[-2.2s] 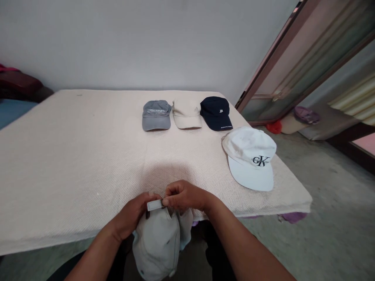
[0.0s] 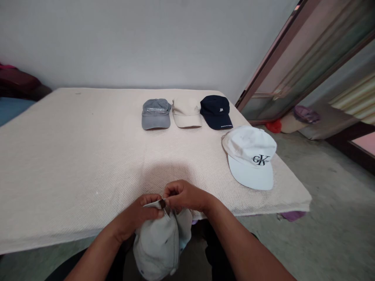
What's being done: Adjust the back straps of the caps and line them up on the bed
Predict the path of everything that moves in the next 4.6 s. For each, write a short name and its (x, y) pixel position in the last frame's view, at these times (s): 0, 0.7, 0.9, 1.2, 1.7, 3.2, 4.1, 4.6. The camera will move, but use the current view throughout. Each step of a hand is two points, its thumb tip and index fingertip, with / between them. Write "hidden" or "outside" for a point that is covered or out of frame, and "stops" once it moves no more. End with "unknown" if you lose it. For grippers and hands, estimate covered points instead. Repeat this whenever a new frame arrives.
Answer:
pale blue-grey polo cap: (159, 240) (160, 240) (159, 241) (159, 241) (159, 241) (155, 223) (176, 202) (176, 184)
left hand: (165, 212)/(167, 204) (157, 196)/(165, 205) (164, 203)/(171, 208) (162, 198)/(167, 203) (162, 200)/(166, 207) (140, 178)/(149, 182) (157, 182)/(165, 175) (153, 165)/(158, 157)
right hand: (165, 204)/(167, 202) (161, 204)/(167, 203) (160, 204)/(167, 205) (162, 201)/(166, 203) (163, 202)/(165, 204) (170, 200)/(165, 197) (205, 156)/(201, 157) (205, 178)/(198, 166)

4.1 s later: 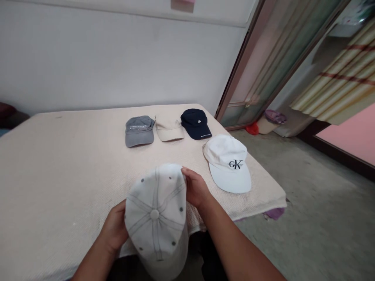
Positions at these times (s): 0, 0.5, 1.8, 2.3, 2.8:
pale blue-grey polo cap: (157, 220) (156, 201) (181, 170) stops
left hand: (139, 201)/(147, 193) (134, 184)/(139, 176) (160, 193)/(161, 189) (120, 252)/(122, 263) outside
right hand: (182, 170)/(179, 170) (182, 191)/(175, 180) (204, 162)/(205, 159) (196, 230)/(194, 228) outside

